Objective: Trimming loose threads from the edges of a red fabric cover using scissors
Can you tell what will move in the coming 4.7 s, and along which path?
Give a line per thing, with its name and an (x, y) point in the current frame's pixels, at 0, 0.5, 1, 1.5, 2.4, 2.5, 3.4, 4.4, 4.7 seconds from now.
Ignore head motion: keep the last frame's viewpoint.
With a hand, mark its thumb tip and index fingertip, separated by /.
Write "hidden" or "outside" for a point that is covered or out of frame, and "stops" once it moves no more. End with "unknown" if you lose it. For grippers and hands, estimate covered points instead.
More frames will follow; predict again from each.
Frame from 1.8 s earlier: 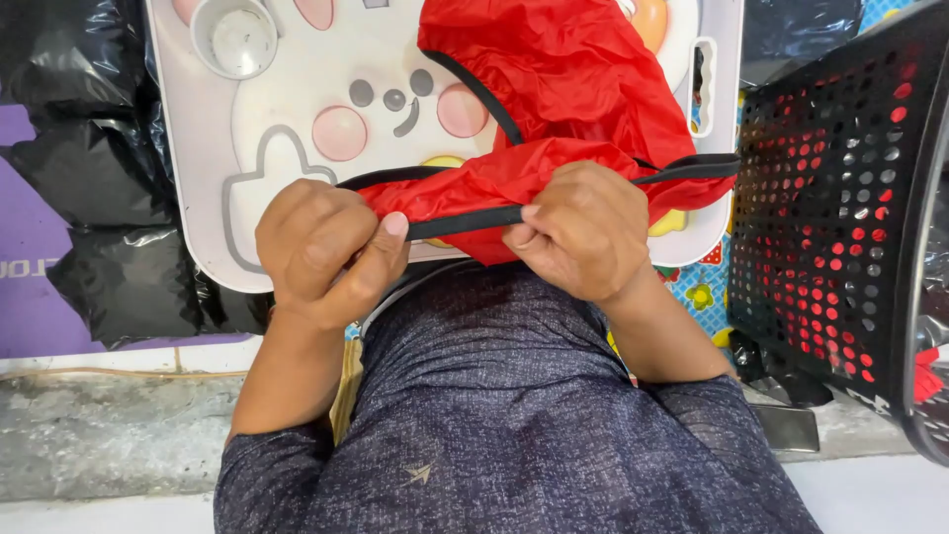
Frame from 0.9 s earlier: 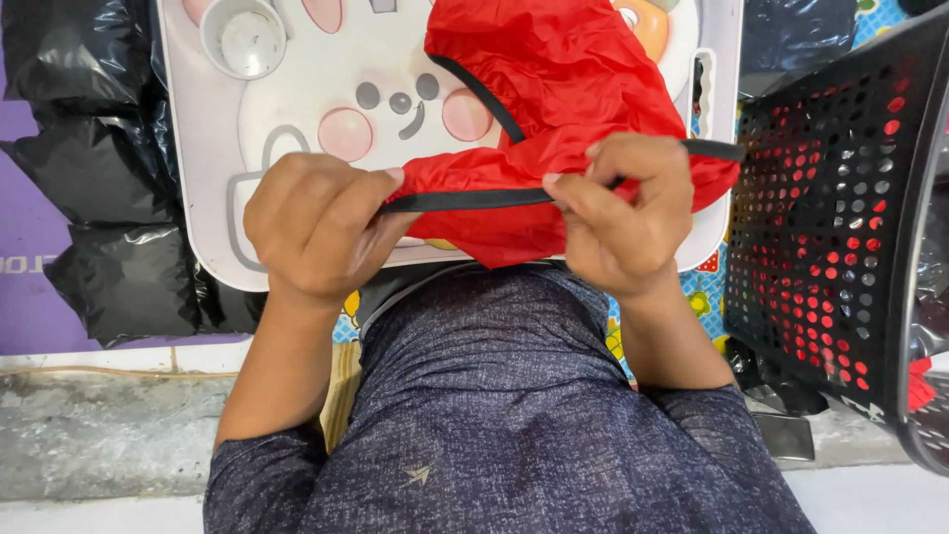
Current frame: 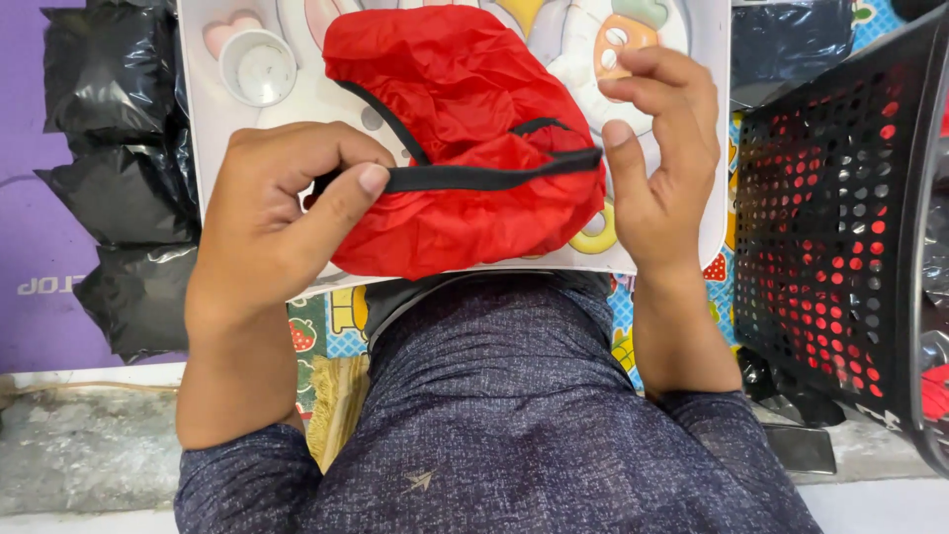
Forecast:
red fabric cover with black trim: (463, 141) (474, 142) (438, 152) (426, 135) (406, 184) (407, 184) (419, 168) (436, 170) (452, 170)
left hand: (377, 165)/(383, 197) (426, 177)/(413, 194) (427, 181)/(413, 201) (478, 236)/(474, 204) (448, 225)/(461, 185) (457, 222)/(463, 183) (321, 375)/(304, 338) (441, 186)/(455, 185) (456, 186)/(465, 182)
right hand: (620, 120)/(604, 92) (647, 148)/(625, 171) (669, 115)/(654, 112) (558, 197)/(560, 201) (642, 169)/(632, 166) (640, 169)/(630, 168) (615, 160)/(603, 162) (633, 151)/(624, 153) (644, 137)/(634, 125)

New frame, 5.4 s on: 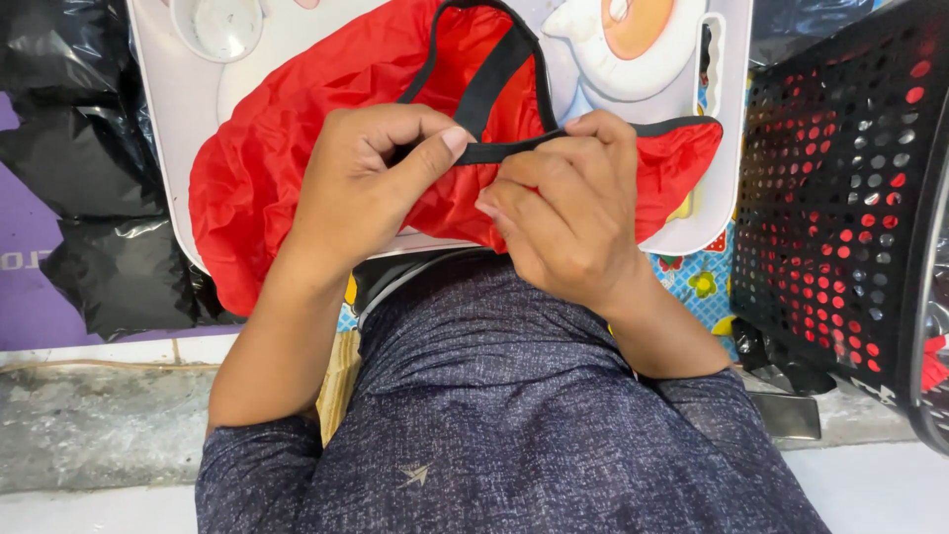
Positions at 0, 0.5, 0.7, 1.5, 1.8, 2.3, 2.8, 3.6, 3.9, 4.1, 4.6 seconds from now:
red fabric cover with black trim: (445, 141) (441, 149) (430, 148) (426, 158) (426, 160) (433, 162) (441, 158) (439, 154) (443, 156) stops
left hand: (463, 135)/(462, 172) (444, 118)/(442, 134) (432, 136)/(441, 150) (448, 176)/(453, 176) (459, 180)/(457, 182) (459, 177)/(470, 178) (473, 173)/(482, 177) (472, 180)/(482, 176) (473, 179)/(483, 179) (468, 175)/(482, 175) (474, 181)/(489, 176)
right hand: (480, 186)/(495, 191) (363, 387)/(335, 408) (461, 241)/(454, 219) (484, 159)/(484, 147) (491, 149)/(488, 157) (494, 149)/(494, 160) (507, 153)/(494, 161) (518, 144)/(505, 155) (518, 157)/(499, 160) (525, 144)/(520, 140) (495, 162)/(495, 157)

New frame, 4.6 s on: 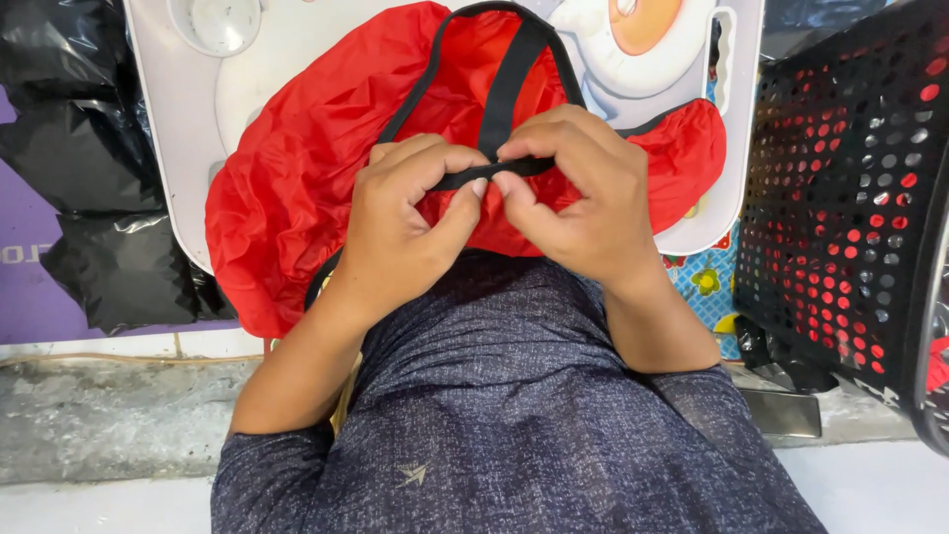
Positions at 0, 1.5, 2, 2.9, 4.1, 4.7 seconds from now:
red fabric cover with black trim: (452, 156) (450, 161) (444, 158) (445, 157) (449, 82) (474, 130)
left hand: (479, 181)/(495, 176) (477, 181)/(483, 172) (483, 189)/(480, 183) (484, 182)/(483, 178) (371, 56)/(333, 55) (449, 79)/(441, 86)
right hand: (501, 161)/(501, 157) (541, 142)/(541, 149) (509, 150)/(515, 169) (498, 174)/(506, 155) (706, 214)/(710, 222) (661, 217)/(666, 209)

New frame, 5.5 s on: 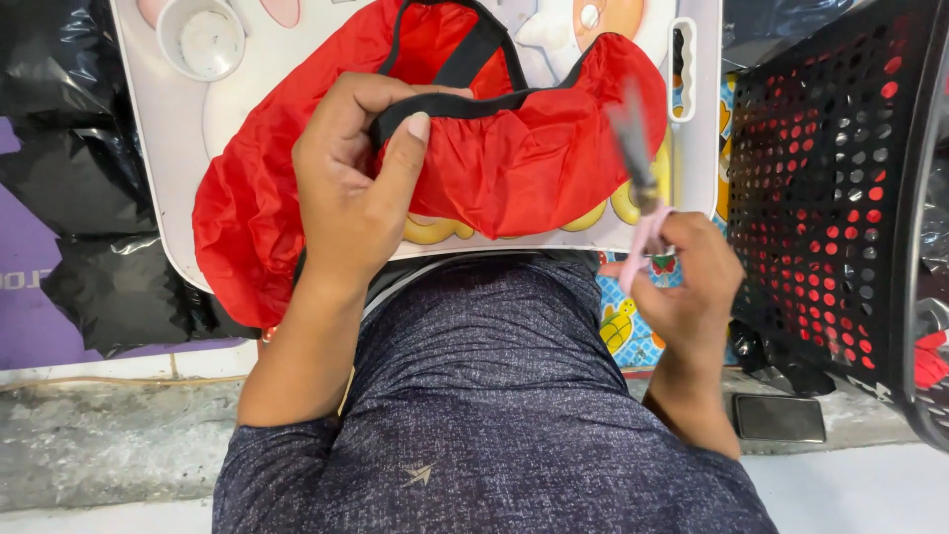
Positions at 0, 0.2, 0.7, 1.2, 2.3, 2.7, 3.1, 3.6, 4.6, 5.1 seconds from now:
red fabric cover with black trim: (427, 148) (426, 157) (419, 158) (419, 160) (417, 165) (416, 163) (416, 163) (413, 172) (389, 178) (370, 185)
pink-handled scissors: (644, 196) (564, 192) (546, 186) (557, 190) (553, 201) (550, 198) (558, 206) (594, 182) (576, 177) (637, 133)
left hand: (421, 116)/(425, 110) (422, 125)/(431, 118) (423, 140)/(431, 129) (425, 142)/(435, 132) (420, 142)/(434, 126) (417, 141)/(428, 128) (418, 137)/(429, 127) (410, 137)/(421, 133) (417, 155)/(428, 147) (401, 154)/(414, 141)
right hand: (599, 253)/(651, 243) (563, 250)/(604, 236) (551, 258)/(588, 229) (555, 267)/(591, 243) (556, 277)/(596, 252) (565, 267)/(598, 253) (549, 288)/(595, 257) (605, 257)/(623, 223) (622, 240)/(649, 201) (662, 214)/(672, 197)

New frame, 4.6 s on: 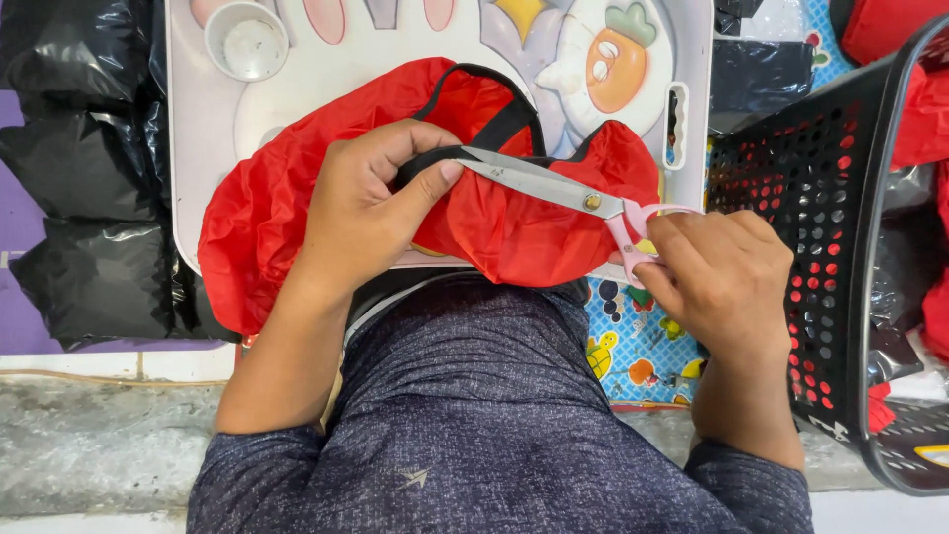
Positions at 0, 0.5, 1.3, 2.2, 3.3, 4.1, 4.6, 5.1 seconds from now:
red fabric cover with black trim: (430, 181) (417, 183) (451, 174) (447, 169) (422, 175) stops
pink-handled scissors: (590, 202) (643, 171) (615, 127) (589, 124) (574, 226) (581, 235) (570, 239) (602, 226)
left hand: (460, 162)/(468, 157) (450, 158)/(462, 148) (489, 211)/(487, 223) (488, 178)/(490, 180) (451, 165)/(459, 166) (458, 169)/(463, 166) (437, 171)/(459, 168) (450, 166)/(453, 152)
right hand: (630, 260)/(653, 229) (660, 244)/(670, 230) (532, 211)/(570, 191) (527, 192)/(548, 187) (618, 279)/(631, 259) (617, 290)/(630, 268) (580, 287)/(620, 280) (600, 280)/(630, 273)

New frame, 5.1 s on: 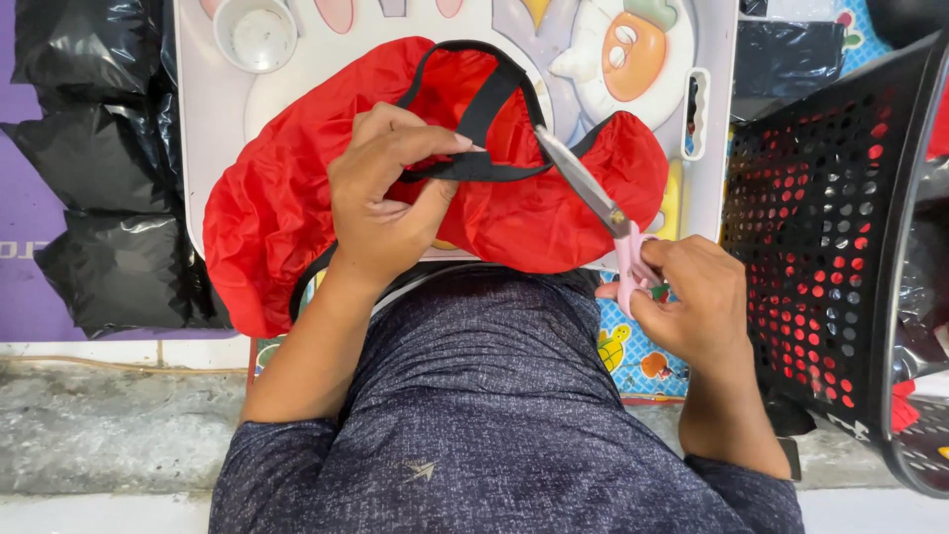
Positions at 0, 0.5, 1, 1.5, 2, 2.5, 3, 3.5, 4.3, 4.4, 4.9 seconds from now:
red fabric cover with black trim: (430, 171) (433, 171) (426, 172) (426, 176) (423, 172) (426, 172) (458, 184) stops
pink-handled scissors: (615, 220) (602, 218) (583, 228) (582, 221) (582, 219) (595, 212) (604, 113) (603, 99) (598, 102) (602, 102) (597, 109)
left hand: (459, 160)/(462, 146) (447, 143)/(451, 133) (428, 142)/(387, 130) (438, 140)/(452, 143) (434, 143)/(420, 149) (444, 142)/(421, 168) (507, 167)/(507, 170) (511, 183)/(492, 182) (474, 181)/(496, 191) (459, 184)/(496, 186) (484, 187)/(493, 196)
right hand: (612, 275)/(644, 268) (599, 286)/(625, 255) (592, 294)/(610, 264) (602, 288)/(613, 261) (595, 288)/(614, 260) (590, 278)/(620, 248) (542, 179)/(580, 157) (543, 172)/(571, 144) (540, 174)/(570, 149) (544, 174)/(571, 148) (539, 181)/(566, 158)

